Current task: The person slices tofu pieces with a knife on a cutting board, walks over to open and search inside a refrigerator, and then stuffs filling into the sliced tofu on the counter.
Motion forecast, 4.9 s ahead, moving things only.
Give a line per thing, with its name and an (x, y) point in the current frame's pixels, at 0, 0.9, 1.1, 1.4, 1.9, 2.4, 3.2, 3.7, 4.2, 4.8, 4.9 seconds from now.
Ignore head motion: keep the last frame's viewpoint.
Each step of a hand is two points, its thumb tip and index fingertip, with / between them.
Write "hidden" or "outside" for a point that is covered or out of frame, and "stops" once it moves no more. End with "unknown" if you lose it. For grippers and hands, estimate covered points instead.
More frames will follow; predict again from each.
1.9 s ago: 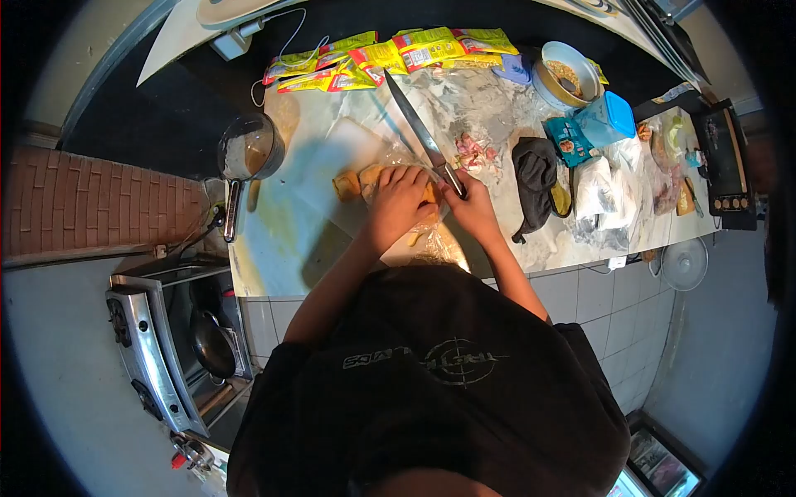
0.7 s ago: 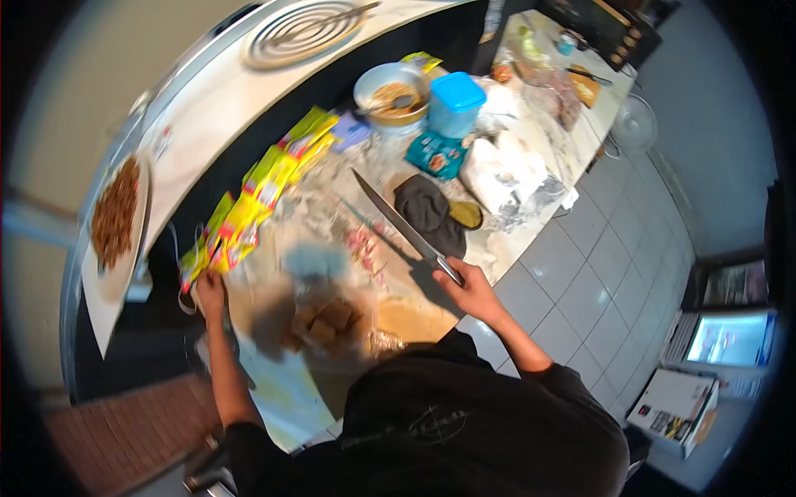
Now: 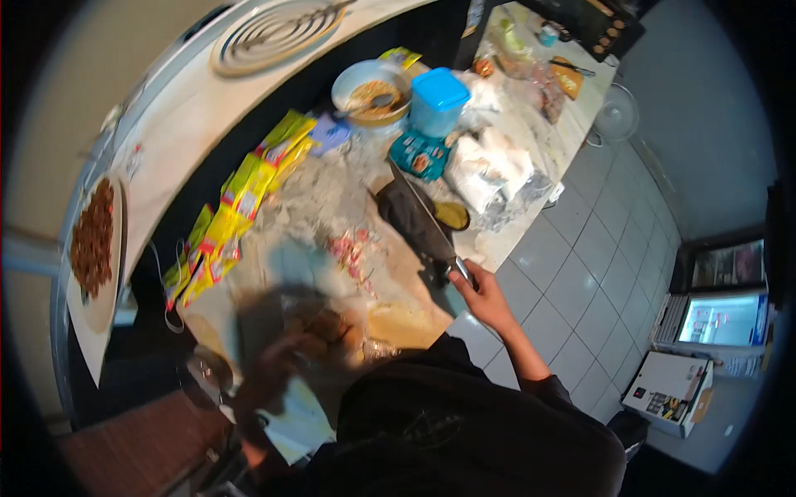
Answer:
large kitchen knife: (432, 224) (338, 297) (300, 301) (288, 272) (311, 276) (298, 287) (302, 287) (301, 280) (307, 287) stops
clear plastic bag of fried tofu: (331, 329) (331, 330) (324, 336) (321, 336) (319, 333) (317, 340) (319, 335) (318, 332) stops
left hand: (304, 364)/(306, 337) (336, 330)/(311, 316) (323, 330)/(300, 321) (305, 334)/(290, 325) (331, 356)/(306, 344) (303, 356)/(279, 348) (320, 329)/(300, 313) (326, 335)/(310, 320) (319, 330)/(315, 319) (328, 335)/(323, 314) (329, 336)/(324, 316)
right hand: (451, 271)/(457, 278) (370, 340)/(384, 320) (341, 324)/(349, 307) (333, 297)/(336, 292) (348, 311)/(354, 301) (340, 321)/(346, 311) (346, 316)/(343, 306) (342, 308)/(346, 300) (348, 317)/(355, 312) stops

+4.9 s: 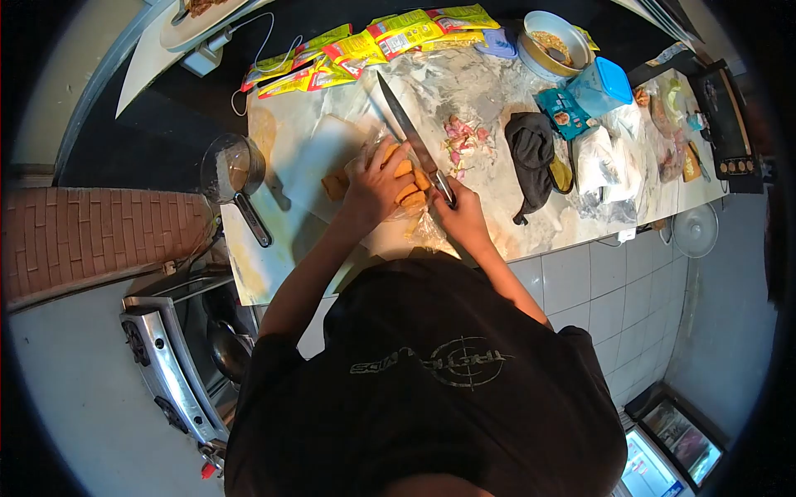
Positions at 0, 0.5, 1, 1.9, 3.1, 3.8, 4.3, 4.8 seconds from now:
large kitchen knife: (415, 138) (417, 137) (417, 137) (357, 136) (481, 129) (472, 142) stops
clear plastic bag of fried tofu: (400, 181) (399, 183) (394, 184) (381, 189) (387, 183) (379, 188) stops
fried tofu piece: hidden (376, 170) (359, 154) (324, 198) (337, 198) (348, 203) stops
left hand: (397, 196)/(409, 173) (398, 210)/(400, 178) (368, 175)/(362, 144) (321, 186)/(329, 178) (357, 192)/(335, 182) (361, 194)/(352, 190) stops
right hand: (434, 188)/(440, 190) (434, 188)/(439, 191) (433, 187)/(436, 191) (401, 170)/(405, 154) (504, 170)/(512, 166) (378, 186)/(369, 168) (387, 180)/(382, 169) (385, 185)/(397, 166)

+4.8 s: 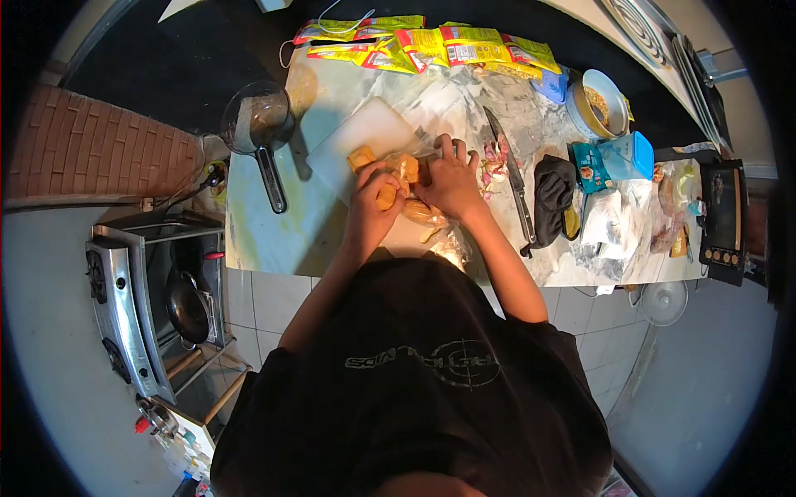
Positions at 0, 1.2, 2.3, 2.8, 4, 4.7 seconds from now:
clear plastic bag of fried tofu: (414, 188) (425, 194) stops
fried tofu piece: (386, 195) (372, 197) (406, 243) (406, 246) (395, 199) (382, 176)
left hand: (401, 189)/(394, 183) (364, 176)/(368, 164) (427, 253)/(422, 230) (426, 257)/(421, 233) (397, 203)/(388, 184) (411, 193)/(404, 184)
right hand: (419, 185)/(435, 171) (454, 165)/(455, 156) (448, 227)/(447, 211) (447, 225)/(446, 201) (447, 222)/(447, 201) (446, 227)/(446, 207)

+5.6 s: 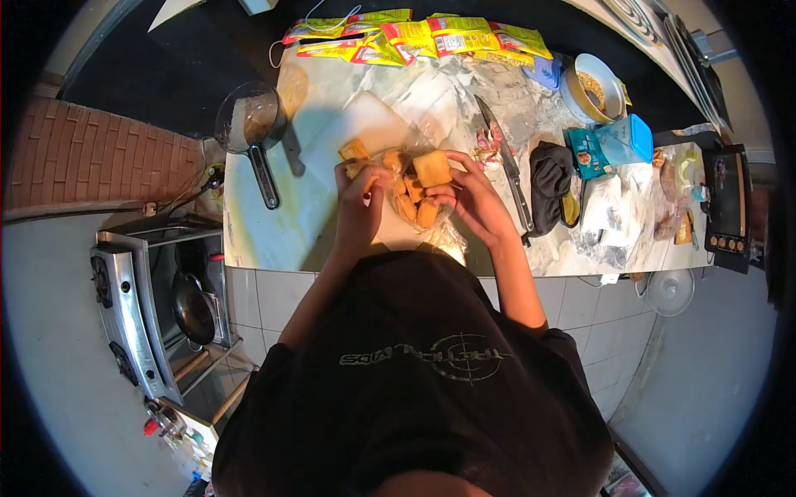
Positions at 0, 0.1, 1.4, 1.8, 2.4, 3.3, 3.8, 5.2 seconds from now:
fried tofu piece: (356, 170) (354, 171) (399, 172) (389, 185) (344, 162) (364, 149) (362, 173) (398, 170)
fried tofu piece: (432, 169) (435, 170) (419, 184) (421, 191) (470, 165) (420, 185) (434, 166) (411, 188)
left hand: (381, 182)/(383, 173) (379, 180)/(383, 166) (398, 182)/(398, 158) (405, 195)/(395, 165) (377, 174)/(375, 164) (384, 165)/(377, 159) (387, 193)/(374, 192) (413, 197)/(395, 153)
right hand: (452, 170)/(440, 154) (456, 171)/(443, 152) (435, 191)/(431, 161) (430, 203)/(430, 173) (474, 172)/(485, 154) (428, 190)/(436, 165) (446, 166)/(441, 166) (419, 200)/(426, 171)

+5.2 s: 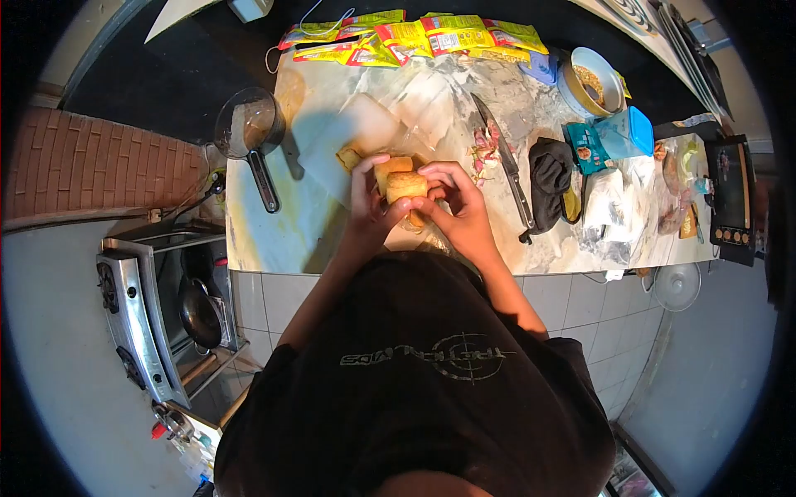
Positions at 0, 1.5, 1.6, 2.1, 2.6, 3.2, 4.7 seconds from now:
fried tofu piece: (392, 170) (340, 144) (339, 145) (344, 151) (339, 126) (346, 115) hidden
fried tofu piece: (407, 188) (421, 167) stops
left hand: (408, 197)/(389, 154) (351, 141)/(335, 137) (347, 139)/(332, 129) (355, 162)/(345, 128) (360, 139)/(335, 110) (357, 125)/(341, 105) (365, 89)/(347, 71)
right hand: (414, 199)/(420, 170) (457, 182)/(453, 168) (457, 183)/(454, 171) (460, 184)/(457, 170) (467, 185)/(463, 172) (514, 190)/(524, 181) (526, 206)/(533, 198)

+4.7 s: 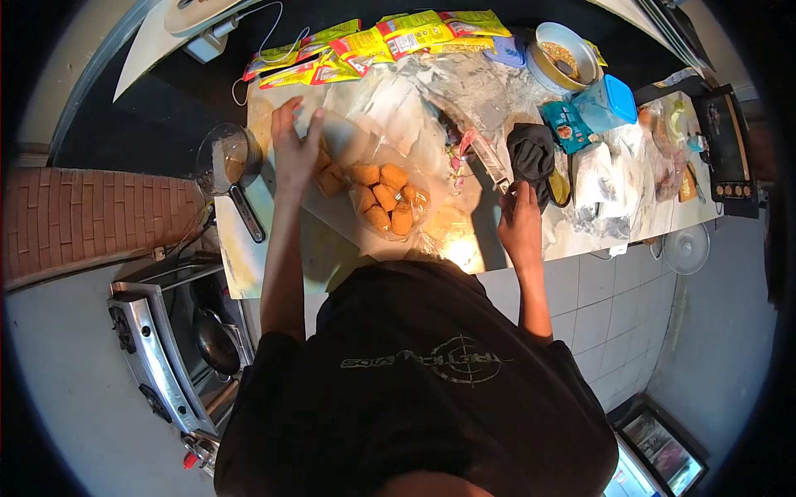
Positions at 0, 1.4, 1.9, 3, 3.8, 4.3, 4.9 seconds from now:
large kitchen knife: (485, 155) (424, 185) (443, 160) (464, 142) (434, 149) (417, 167) (428, 165)
clear plastic bag of fried tofu: (387, 196) (389, 198) (392, 191) (399, 180) (386, 167) (384, 182) (391, 177)
left hand: (325, 110)/(305, 95) (383, 155)/(376, 135) (356, 154)/(363, 147) (356, 155)/(353, 143) (347, 135)/(341, 127) (354, 144)/(348, 137) (385, 180)/(381, 156)
right hand: (508, 198)/(514, 189) (422, 243)/(430, 238) (445, 216)/(446, 226) (460, 194)/(460, 202) (435, 205)/(438, 215) (427, 218)/(428, 229) (435, 215)/(438, 223)

